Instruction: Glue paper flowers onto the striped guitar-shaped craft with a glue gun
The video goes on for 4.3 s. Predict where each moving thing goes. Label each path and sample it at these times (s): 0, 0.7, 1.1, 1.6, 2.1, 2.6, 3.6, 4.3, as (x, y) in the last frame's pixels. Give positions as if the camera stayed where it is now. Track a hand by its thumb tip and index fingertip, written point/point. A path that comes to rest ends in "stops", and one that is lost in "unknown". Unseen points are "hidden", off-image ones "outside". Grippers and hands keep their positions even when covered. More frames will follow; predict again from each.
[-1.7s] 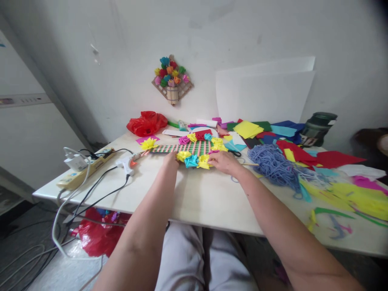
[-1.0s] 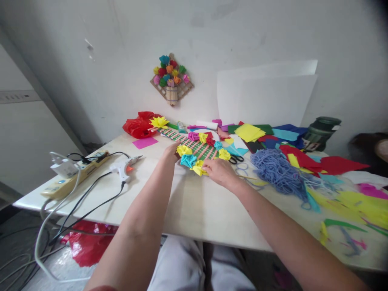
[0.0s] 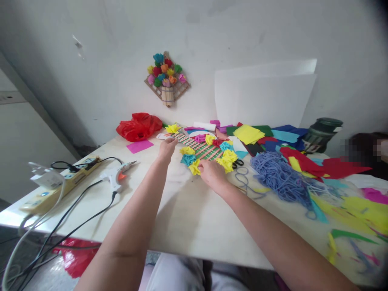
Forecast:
thin wooden stick: hidden hidden hidden hidden hidden hidden (222, 181) (215, 184)
left hand: (179, 139)/(178, 141) (195, 169)/(196, 169) (192, 164)/(191, 165) (197, 171)/(199, 178) (203, 167)/(202, 178) (199, 175)/(201, 176) (191, 172)/(193, 171) (191, 171)/(193, 171)
right hand: (201, 167)/(200, 168) (201, 167)/(200, 168) (202, 172)/(199, 172) (199, 172)/(196, 173) (199, 175)/(194, 179) (197, 174)/(194, 180) (192, 174)/(190, 175) (226, 141)/(225, 142)

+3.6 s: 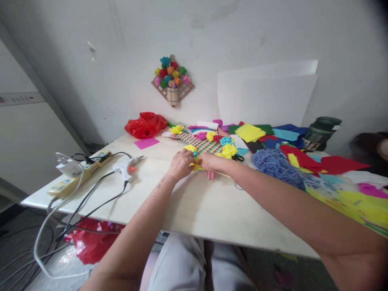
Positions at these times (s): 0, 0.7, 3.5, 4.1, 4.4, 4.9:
thin wooden stick: (223, 174) (217, 177) (199, 171) (201, 170) stops
left hand: (194, 165)/(196, 165) (194, 164)/(196, 165) (185, 154)/(187, 155) (187, 154)/(187, 155) (187, 154)/(188, 154) (187, 151)/(188, 153)
right hand: (195, 167)/(193, 168) (227, 138)/(226, 138) unknown

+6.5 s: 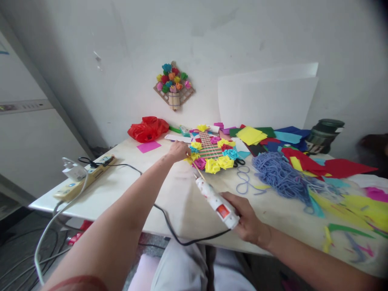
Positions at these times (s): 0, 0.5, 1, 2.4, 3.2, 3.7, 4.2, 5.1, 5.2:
white hot glue gun: (218, 205) (216, 149) (208, 147) (206, 149) (205, 150) (208, 147) (208, 147) (211, 143) (212, 143)
right hand: (228, 214)/(219, 197) (210, 154)/(213, 158) (205, 154)/(207, 155) (203, 156)/(207, 159) (203, 157)/(207, 160) (205, 153)/(207, 156) (205, 154)/(208, 156) (209, 152)/(212, 153) (208, 152)/(211, 153)

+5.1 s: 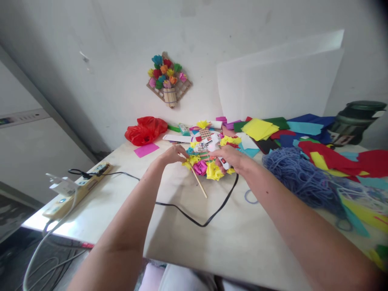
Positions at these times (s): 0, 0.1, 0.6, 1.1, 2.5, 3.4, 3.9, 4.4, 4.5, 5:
white hot glue gun: (212, 144) (212, 143) (218, 158) (215, 171) (218, 172) (218, 173) (221, 176) (226, 177) (227, 178) (241, 185)
thin wooden stick: (198, 179) (198, 180) (199, 179) (195, 170) (197, 172) (197, 173) (198, 175) (199, 176) stops
left hand: (185, 160)/(189, 158) (185, 160)/(189, 158) (185, 160)/(189, 157) (185, 160)/(188, 157) (189, 159)/(186, 154) (187, 158)/(183, 153) (186, 159)/(186, 154) (184, 156)/(184, 156) (182, 154)/(181, 155) (175, 155)/(174, 156)
right hand: (209, 155)/(213, 157) (208, 156)/(212, 157) (205, 162)/(206, 163) (199, 181)/(202, 182) (202, 181)/(204, 181) (202, 183)/(203, 182) (203, 186)/(205, 185) (204, 188)/(207, 187) (206, 187)/(207, 187) (213, 189)/(213, 188)

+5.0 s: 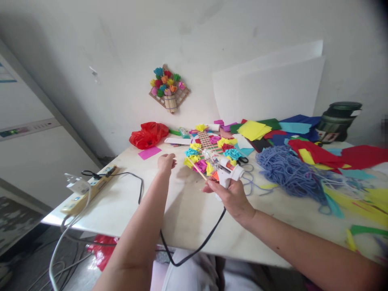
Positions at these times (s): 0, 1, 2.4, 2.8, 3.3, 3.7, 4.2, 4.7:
white hot glue gun: (227, 171) (198, 162) (180, 174) (171, 175) (174, 175) (165, 172) stops
thin wooden stick: (198, 171) (163, 152) (127, 152) (138, 144) (160, 137) (189, 122) (192, 137) (199, 139)
left hand: (176, 156)/(176, 157) (165, 156)/(168, 162) (135, 159)/(143, 161) (145, 151)/(152, 154) (164, 144)/(169, 149) (189, 136)/(193, 137) (181, 143)/(184, 147) (185, 157)/(186, 157)
right hand: (208, 179)/(209, 180) (190, 170)/(192, 168) (188, 183)/(183, 174) (180, 183)/(177, 176) (181, 177)/(178, 175) (188, 147)/(183, 145) (200, 143)/(198, 143) (207, 146)/(209, 148)

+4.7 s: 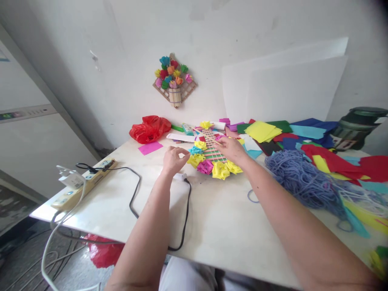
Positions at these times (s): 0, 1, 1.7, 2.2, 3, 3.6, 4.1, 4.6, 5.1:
thin wooden stick: (206, 137) (214, 143) (207, 146) (206, 149) (237, 148) (240, 147) (242, 149) (242, 149) hidden
right hand: (214, 145)/(216, 147) (220, 146)/(221, 150) (210, 148)/(213, 152) (209, 149)/(213, 153) (211, 151)/(213, 151) (209, 155)/(205, 155) (210, 156)/(198, 153) (214, 156)/(200, 152) (212, 156)/(201, 151)

